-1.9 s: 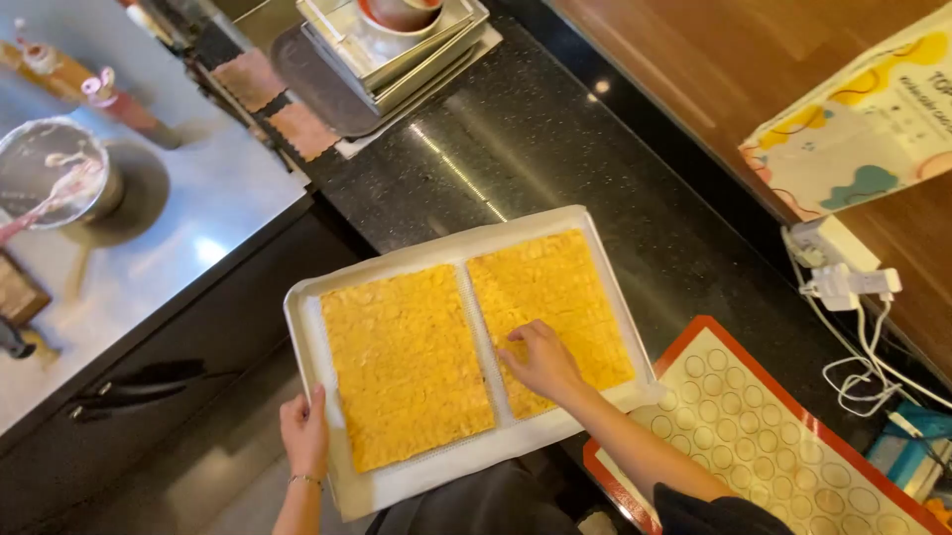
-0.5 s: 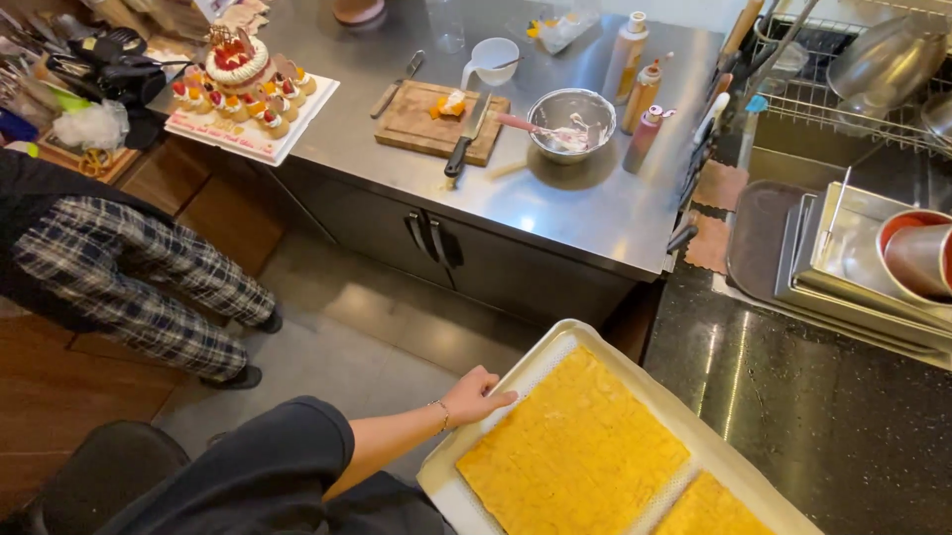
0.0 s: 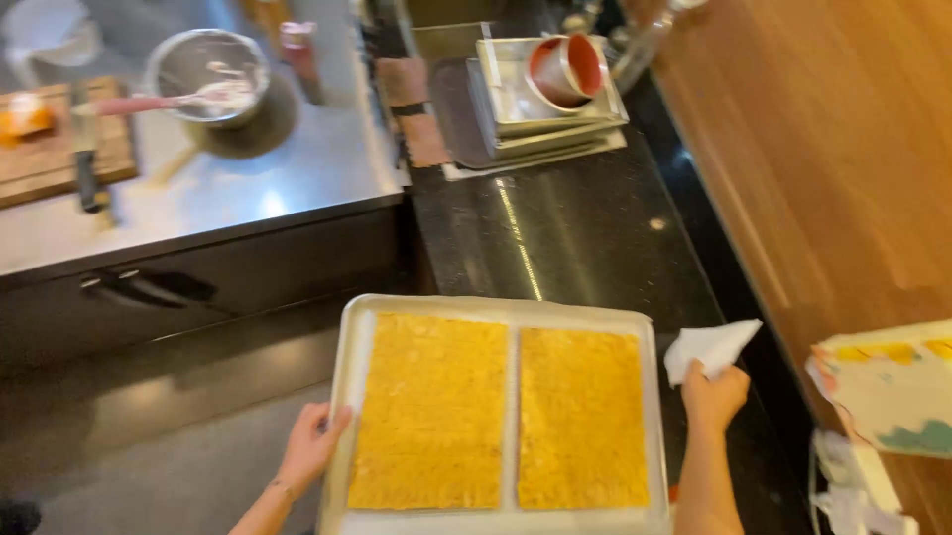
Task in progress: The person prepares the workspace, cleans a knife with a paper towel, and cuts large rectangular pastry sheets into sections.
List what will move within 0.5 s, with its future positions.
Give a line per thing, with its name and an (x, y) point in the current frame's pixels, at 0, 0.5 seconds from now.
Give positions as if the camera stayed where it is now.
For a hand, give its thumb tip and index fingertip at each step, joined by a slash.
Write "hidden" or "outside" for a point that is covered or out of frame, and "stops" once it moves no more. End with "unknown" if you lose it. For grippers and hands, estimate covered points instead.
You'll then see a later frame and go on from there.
white paper towel: (710, 348) (580, 264)
left hand: (351, 409)/(341, 424) (345, 428)/(322, 453)
right hand: (700, 363)/(708, 368) (576, 259)/(592, 261)

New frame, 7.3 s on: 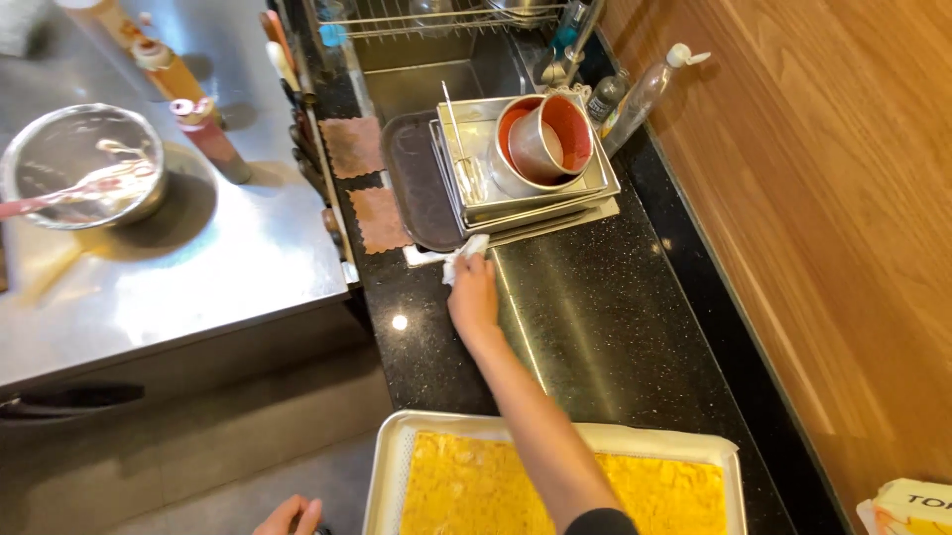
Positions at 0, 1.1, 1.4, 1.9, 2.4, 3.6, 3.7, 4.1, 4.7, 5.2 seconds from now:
lined baking tray with two pastry sheets: (558, 502) (558, 502) (558, 502) (558, 502) (558, 502) (563, 506) (562, 470) (583, 435) (590, 443) (571, 408)
white paper towel: (466, 259) (502, 286) (453, 284) outside outside outside stops
right hand: (468, 288)/(464, 256) (454, 293)/(448, 286) (407, 309)/(417, 296) outside outside outside outside outside outside outside

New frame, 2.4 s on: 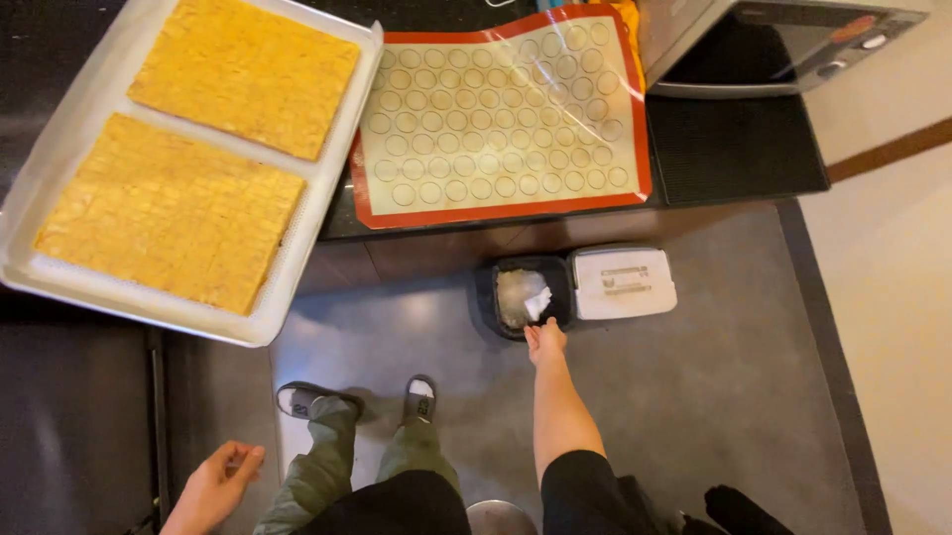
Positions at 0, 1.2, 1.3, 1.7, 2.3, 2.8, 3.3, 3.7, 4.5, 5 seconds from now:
lined baking tray with two pastry sheets: (204, 146) (153, 145) (122, 137) (68, 102) (68, 97) (85, 117) (118, 106) stops
red-bordered silicone baking mat: (498, 119) (498, 119) (498, 119) (498, 119) (498, 119) (498, 119) (498, 119) (510, 134) (510, 134) (437, 145)
left hand: (259, 448)/(256, 468) (138, 322)/(146, 342) (126, 324)/(139, 346) (107, 291)/(127, 319) outside outside (2, 189)/outside (372, 158)/(355, 166) (372, 130)/(373, 142) (284, 144)/(284, 151)
right hand: (546, 316)/(540, 324) (230, 185)/(283, 208) (216, 173)/(264, 192) (213, 156)/(241, 166) (293, 226)/(288, 217) (231, 191)/(246, 200) (273, 173)/(291, 192) (557, 172)/(566, 175) (632, 131)/(661, 130) (582, 124)/(589, 127)

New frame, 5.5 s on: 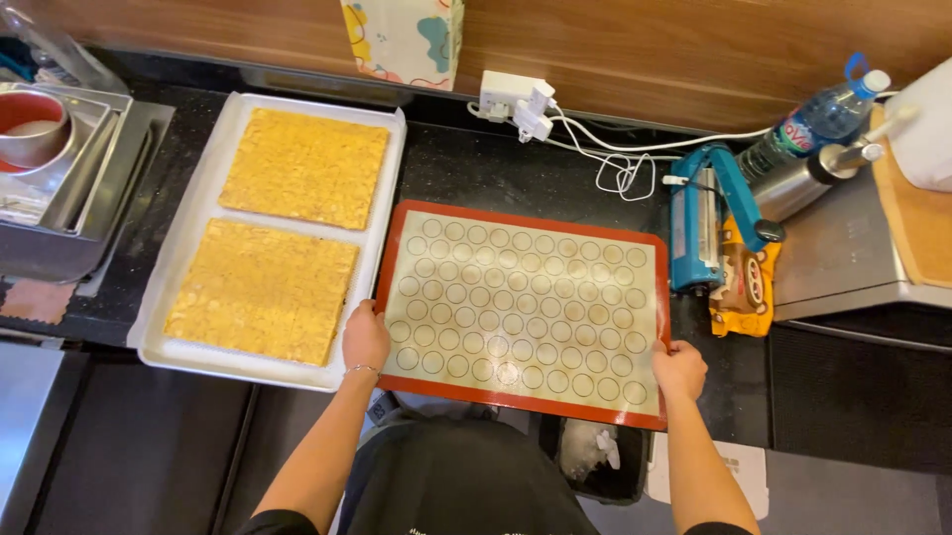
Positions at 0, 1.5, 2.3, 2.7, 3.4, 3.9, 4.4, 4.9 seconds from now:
lined baking tray with two pastry sheets: (283, 230) (283, 230) (283, 230) (283, 230) (270, 236) (269, 232) (258, 231) (258, 231)
left hand: (381, 316)/(374, 306) (358, 354)/(349, 332) (320, 371)/(313, 372) (233, 389)/(241, 398) (221, 378)/(217, 385) (233, 367)/(233, 378) (181, 370)/(202, 388) (196, 369)/(211, 397)
right hand: (658, 342)/(665, 347) (664, 347)/(672, 353) (647, 350)/(670, 347) (381, 347)/(398, 315) (336, 327)/(353, 319) (330, 324)/(346, 319) (364, 349)/(367, 348) (345, 342)/(352, 363)

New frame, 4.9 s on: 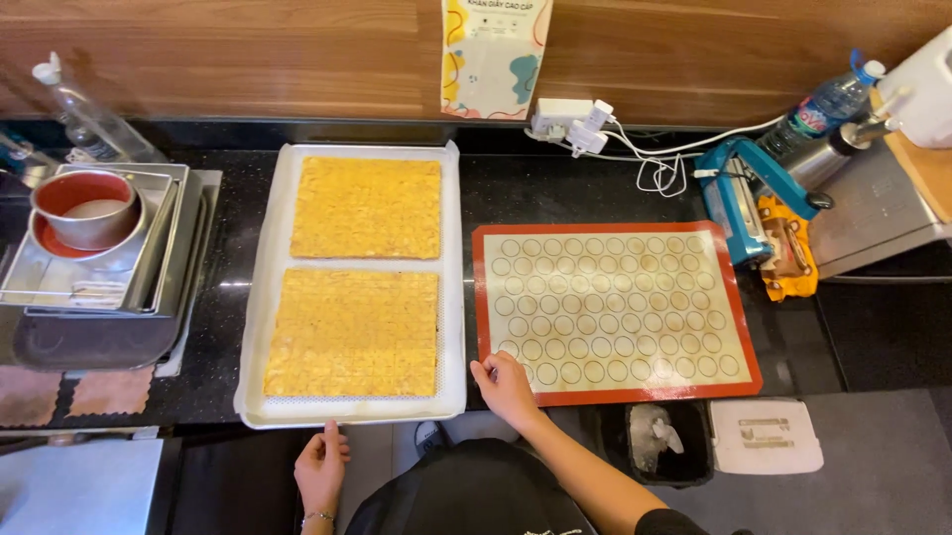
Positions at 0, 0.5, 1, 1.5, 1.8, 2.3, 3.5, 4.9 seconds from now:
left hand: (331, 420)/(348, 445) (287, 428)/(305, 445) (334, 401)/(337, 401) (346, 411)/(352, 410) (297, 415)/(349, 431) (301, 436)/(293, 424) (345, 418)/(336, 449) (543, 370)/(500, 364)
right hand: (475, 363)/(486, 381) (481, 365)/(473, 357) (481, 364)/(486, 360) (503, 379)/(485, 385) (495, 381)/(488, 393) (488, 376)/(479, 387) (466, 378)/(476, 386) (757, 370)/(767, 368)

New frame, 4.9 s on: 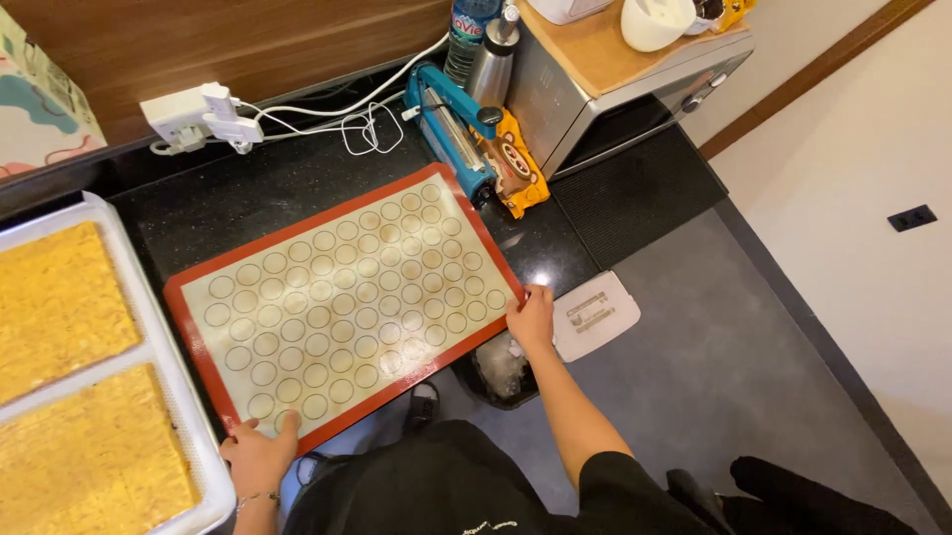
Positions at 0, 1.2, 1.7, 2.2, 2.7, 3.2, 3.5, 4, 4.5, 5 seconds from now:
red-bordered silicone baking mat: (348, 309) (347, 301) (351, 304) (362, 301) (353, 303) (351, 303) (357, 301) (366, 304) (367, 303) (373, 300)
left hand: (293, 415)/(254, 426) (286, 412)/(254, 412) (247, 463)/(270, 470) (219, 489)/(244, 500) (221, 473)/(259, 483) (287, 413)/(252, 418) (289, 417)/(248, 421) (209, 423)/(192, 408) (210, 418)/(211, 404) (222, 417)/(203, 396)

